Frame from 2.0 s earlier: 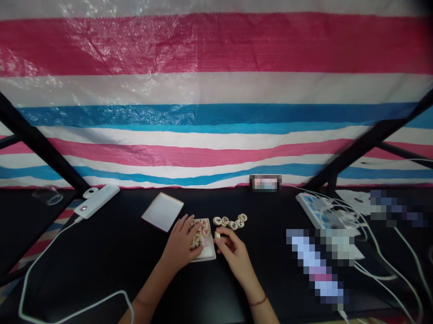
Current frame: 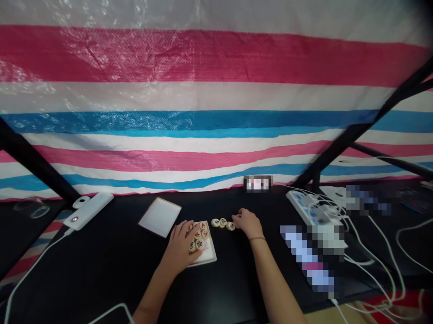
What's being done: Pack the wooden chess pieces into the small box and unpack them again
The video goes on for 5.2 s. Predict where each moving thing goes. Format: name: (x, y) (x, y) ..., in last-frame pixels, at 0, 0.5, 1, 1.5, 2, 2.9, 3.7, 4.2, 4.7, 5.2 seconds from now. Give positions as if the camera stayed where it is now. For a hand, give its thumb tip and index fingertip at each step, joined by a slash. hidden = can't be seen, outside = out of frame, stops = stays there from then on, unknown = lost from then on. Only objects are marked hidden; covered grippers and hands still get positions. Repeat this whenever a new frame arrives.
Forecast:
round wooden chess piece: (239, 216) (220, 231) (220, 234) (223, 237) (215, 239) (207, 244) (208, 240) hidden hidden hidden
round wooden chess piece: (215, 222) (215, 222) (215, 222) (215, 222) (215, 222) (215, 222) (216, 221) (192, 241) (184, 261) (183, 261)
left hand: (196, 249)/(199, 226) (201, 249)/(204, 228) (201, 246)/(204, 241) (209, 252)/(211, 251) (201, 244)/(204, 239) (190, 239)/(192, 228) (188, 240)/(191, 229) (186, 249)/(188, 239) (183, 266)/(186, 254) (183, 267)/(187, 259)
right hand: (234, 216)/(237, 214) (219, 232)/(218, 220) (219, 236)/(215, 230) (226, 236)/(219, 229) (215, 244)/(213, 236) (214, 249)/(208, 247) (214, 222)/(208, 221) (187, 244)/(185, 238) (203, 236)/(201, 231) (197, 251)/(192, 245)

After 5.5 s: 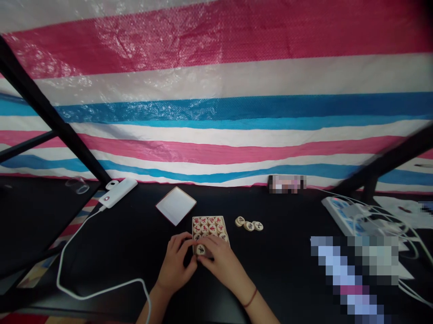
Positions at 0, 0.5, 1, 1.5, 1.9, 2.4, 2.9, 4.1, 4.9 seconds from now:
small square box tray: (210, 236) (210, 236) (214, 224) stops
round wooden chess piece: (200, 249) (199, 251) (205, 238) (205, 238) (205, 237) (206, 237) hidden hidden hidden
round wooden chess piece: (240, 221) (239, 220) (239, 219) (215, 234) (220, 235) (214, 236) hidden hidden hidden
round wooden chess piece: (250, 226) (250, 226) (250, 226) (250, 226) (250, 226) (250, 226) hidden (228, 235) (221, 236)
left hand: (191, 255)/(197, 244) (196, 257)/(201, 246) (205, 242)/(210, 235) (205, 244)/(211, 231) (208, 246)/(215, 233) (206, 241)/(210, 227) (205, 242)/(215, 231) (218, 247)/(223, 233) (212, 240)/(219, 229)
right hand: (204, 255)/(194, 246) (224, 232)/(220, 227) (238, 221)/(234, 216) (212, 240)/(212, 231) (214, 238)/(216, 233) (213, 238)/(212, 233) (245, 228)/(236, 219) (222, 238)/(223, 229) (220, 237)/(216, 232)

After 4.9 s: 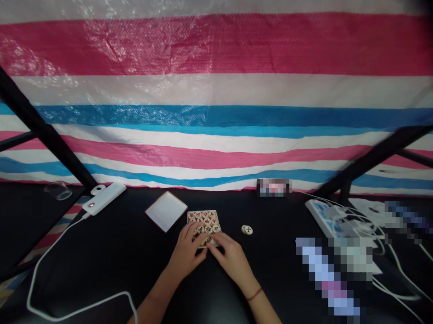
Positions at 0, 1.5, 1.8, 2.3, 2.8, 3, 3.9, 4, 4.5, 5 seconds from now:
round wooden chess piece: (248, 229) (237, 228) (233, 230) (230, 231) (229, 232) (229, 232) (228, 233) (228, 232) (219, 239) (219, 239)
left hand: (203, 246)/(210, 234) (214, 241)/(222, 234) (215, 243)/(222, 236) (213, 242)/(218, 237) (214, 243)/(219, 238) (214, 240)/(217, 239) (216, 241)/(218, 243) (217, 243)/(219, 243) (206, 240)/(213, 237) (179, 221)/(181, 215)
right hand: (211, 243)/(206, 238) (235, 229)/(233, 222) (232, 231)/(230, 223) (227, 233)/(226, 226) (226, 234)/(225, 226) (226, 234)/(225, 226) (225, 234)/(224, 227) (225, 235)/(225, 227) (217, 243)/(218, 238) (223, 240)/(222, 231)

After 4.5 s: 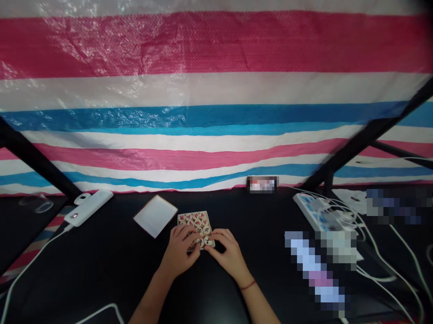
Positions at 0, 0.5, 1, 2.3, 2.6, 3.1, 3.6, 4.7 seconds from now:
printed box lid with white inside: (156, 216) (155, 215) (190, 221) (194, 224) (194, 224) (194, 224) (194, 224) (200, 222)
left hand: (196, 243)/(203, 239) (169, 225)/(171, 218) (167, 222)/(171, 216) (169, 213)/(169, 222) (171, 215)/(169, 225) (171, 217)/(169, 227) (172, 218)/(170, 226) (183, 221)/(184, 218)
right hand: (207, 245)/(208, 240) (214, 242)/(212, 232) (209, 233)/(214, 212) (215, 213)/(215, 220) (213, 210)/(214, 218) (213, 214)/(216, 221) (213, 214)/(216, 222) (213, 208)/(210, 207)

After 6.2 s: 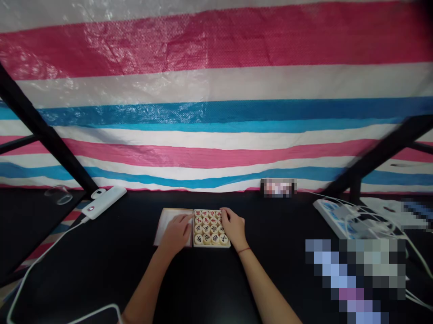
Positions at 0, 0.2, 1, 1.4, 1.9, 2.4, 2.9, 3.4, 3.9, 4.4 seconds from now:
printed box lid with white inside: (174, 227) (171, 228) (163, 227) stops
round wooden chess piece with red character: hidden hidden hidden hidden hidden hidden hidden (192, 213) (209, 213) (229, 205)
left hand: (188, 223)/(194, 215) (186, 222)/(190, 214) (192, 215)/(191, 214) (199, 214)/(198, 213) (188, 208)/(189, 209) (189, 213)/(190, 216) (192, 214)/(190, 216) (193, 213)/(194, 213) (205, 215)/(204, 210) (196, 211)/(198, 207)
right hand: (224, 210)/(219, 210) (221, 210)/(215, 210) (218, 210)/(212, 210) (213, 216)/(213, 206) (228, 209)/(229, 204) (224, 211)/(222, 206) (217, 212)/(214, 212) (219, 213)/(216, 210) (216, 217)/(213, 209) (230, 209)/(228, 207)

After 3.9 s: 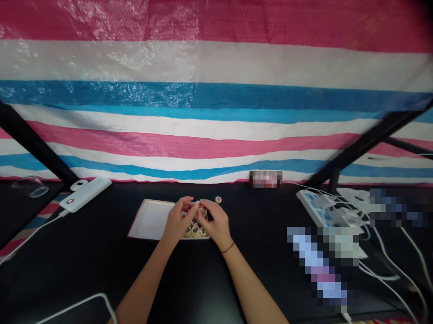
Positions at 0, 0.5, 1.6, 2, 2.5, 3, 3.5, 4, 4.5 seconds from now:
round wooden chess piece with red character: (197, 204) (218, 196) stops
round wooden chess piece with red character: hidden hidden hidden hidden hidden hidden hidden (195, 204) (230, 196)
left hand: (194, 206)/(192, 201) (184, 202)/(186, 199) (182, 202)/(185, 200) (183, 203)/(186, 202) (181, 205)/(183, 204) (184, 205)/(182, 208) (186, 207)/(184, 208) (193, 205)/(194, 203) (191, 204)/(191, 197)
right hand: (204, 208)/(202, 200) (219, 200)/(217, 198) (218, 201)/(217, 199) (218, 201)/(217, 199) (218, 202)/(217, 199) (202, 205)/(201, 205) (203, 204)/(202, 205) (196, 212)/(196, 203) (227, 199)/(230, 195)

